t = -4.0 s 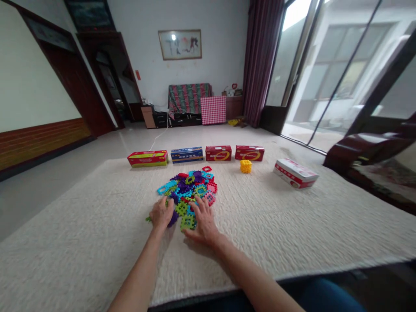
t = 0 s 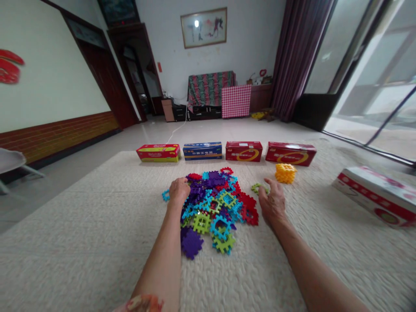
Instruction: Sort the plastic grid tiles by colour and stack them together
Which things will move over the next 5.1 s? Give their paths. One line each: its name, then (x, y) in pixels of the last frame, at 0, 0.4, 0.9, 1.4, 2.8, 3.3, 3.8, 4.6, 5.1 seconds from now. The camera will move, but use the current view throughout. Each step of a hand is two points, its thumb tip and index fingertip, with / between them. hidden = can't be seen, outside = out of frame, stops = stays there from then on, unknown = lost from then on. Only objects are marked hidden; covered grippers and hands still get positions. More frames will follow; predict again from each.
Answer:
green open-frame tile: (258, 188) (258, 187) (257, 187) (257, 188) (254, 187) (260, 188) (255, 196) (271, 207) (271, 207)
green grid tile: hidden hidden hidden (191, 184) (197, 178) (242, 186) (249, 189) (260, 194) (260, 194)
left hand: (183, 185)/(188, 180) (188, 188)/(190, 181) (189, 189)/(194, 182) (188, 188)/(192, 185) (193, 180)/(197, 177) (240, 183)/(241, 180) (216, 182)/(219, 178) (183, 201)/(181, 199) (185, 200)/(188, 200)
right hand: (261, 187)/(262, 179) (260, 187)/(259, 182) (260, 187)/(257, 182) (259, 187)/(256, 183) (255, 188)/(252, 184) (265, 192)/(260, 185) (249, 195)/(247, 191) (214, 213)/(212, 211) (219, 211)/(215, 209)

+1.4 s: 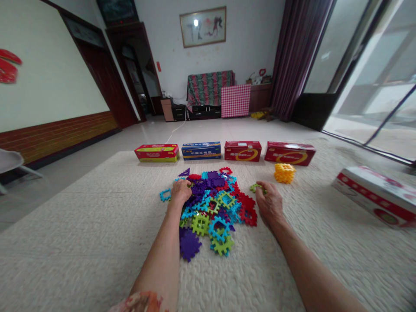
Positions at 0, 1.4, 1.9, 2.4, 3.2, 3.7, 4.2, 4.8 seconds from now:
green open-frame tile: (256, 188) (253, 187) (260, 189) (254, 196) (270, 207) stops
green grid tile: (189, 185) (196, 179) (241, 186) (248, 189) (259, 194) stops
green square tile: hidden hidden hidden hidden (178, 201) (182, 197) (220, 202) (220, 200)
left hand: (187, 188)/(190, 185) (191, 180)/(195, 177) (239, 183)/(240, 180) (214, 182)/(218, 178) (181, 201)/(180, 200) (183, 201)/(186, 201) (216, 213)/(217, 207) (218, 216)/(217, 205)
right hand: (258, 187)/(255, 183) (254, 188)/(251, 184) (264, 192)/(259, 185) (248, 196)/(245, 192) (212, 214)/(210, 211) (218, 211)/(214, 210) (224, 212)/(222, 211) (218, 208)/(224, 218)

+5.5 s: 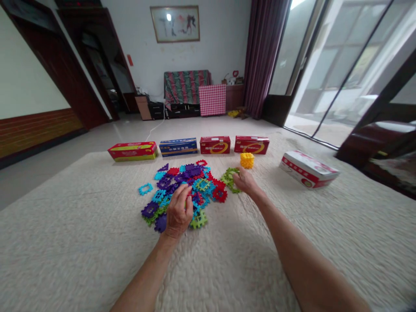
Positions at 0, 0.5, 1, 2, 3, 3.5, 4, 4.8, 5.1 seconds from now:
green square tile: (233, 173) hidden hidden hidden hidden hidden (243, 181) stops
green window tile: (202, 185) (202, 185) (202, 185) (202, 185) (202, 185) (202, 185) (203, 184) (227, 178) (237, 180)
left hand: (188, 196)/(192, 187) (187, 185)/(192, 180) (188, 184)/(193, 180) (191, 187)/(197, 183) (191, 187)/(197, 184) (188, 185)/(194, 182) (177, 184)/(183, 180) stops
right hand: (235, 174)/(233, 170) (236, 177)/(232, 168) (226, 184)/(223, 179) (226, 182)/(225, 175) (229, 180)/(228, 172) (228, 180)/(226, 176) (203, 189)/(203, 185) (225, 181)/(221, 172) (208, 194)/(204, 187)

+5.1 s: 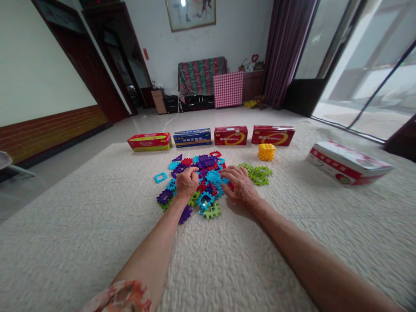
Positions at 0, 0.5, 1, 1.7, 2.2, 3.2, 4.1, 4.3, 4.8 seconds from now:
lime green plastic tile: hidden hidden (196, 198) (196, 198) (196, 198) (193, 196) (190, 195) stops
left hand: (192, 173)/(198, 170) (193, 172)/(199, 168) (192, 171)/(198, 167) (169, 182)/(174, 177) (176, 190)/(179, 184) (180, 187)/(182, 183) stops
right hand: (222, 185)/(218, 179) (206, 217)/(200, 202) (207, 211)/(200, 201) (207, 211)/(200, 201) (209, 208)/(199, 201) (190, 206)/(190, 192) (191, 205)/(186, 190) stops

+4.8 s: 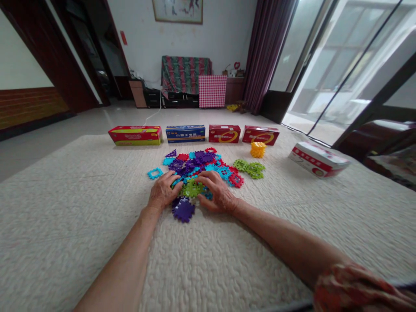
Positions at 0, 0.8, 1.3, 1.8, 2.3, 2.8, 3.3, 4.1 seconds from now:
lime green plastic tile: (193, 188) (244, 160) (243, 163) (242, 165) stops
left hand: (182, 182)/(181, 178) (181, 182)/(181, 178) (182, 182)/(181, 178) (182, 182)/(181, 178) (180, 180)/(183, 176) (199, 182)/(204, 174) (185, 168)/(190, 167) (183, 169)/(188, 166)
right hand: (201, 197)/(194, 182) (245, 164)/(245, 155) (246, 164)/(244, 157) (248, 167)/(245, 163) (241, 167)/(237, 163) (214, 182)/(207, 177) (200, 182)/(191, 177) (194, 181)/(190, 173)

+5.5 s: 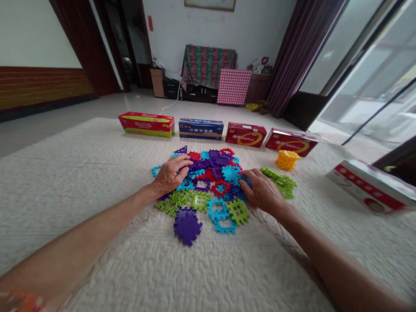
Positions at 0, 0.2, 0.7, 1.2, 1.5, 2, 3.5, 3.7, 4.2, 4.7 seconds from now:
green frame tile: (200, 201) (200, 201) (197, 200) (201, 202) (220, 169) (270, 177) hidden hidden hidden hidden
bunch of green lattice tiles: (174, 202) (174, 202) (174, 202) (174, 202) (174, 202) (174, 202) (172, 200) (174, 192) (180, 185) (253, 167)
left hand: (187, 168)/(193, 164) (195, 182)/(199, 173) (197, 184)/(202, 176) (197, 184)/(203, 176) (198, 185)/(203, 177) (196, 185)/(202, 177) (185, 170)/(193, 168) stops
right hand: (241, 180)/(239, 176) (238, 178)/(235, 173) (200, 210)/(198, 198) (203, 210)/(200, 196) (222, 177)/(222, 165) (267, 164)/(267, 155) (172, 205)/(171, 199) (173, 197)/(173, 193) (182, 192)/(177, 189) (246, 172)/(245, 167)

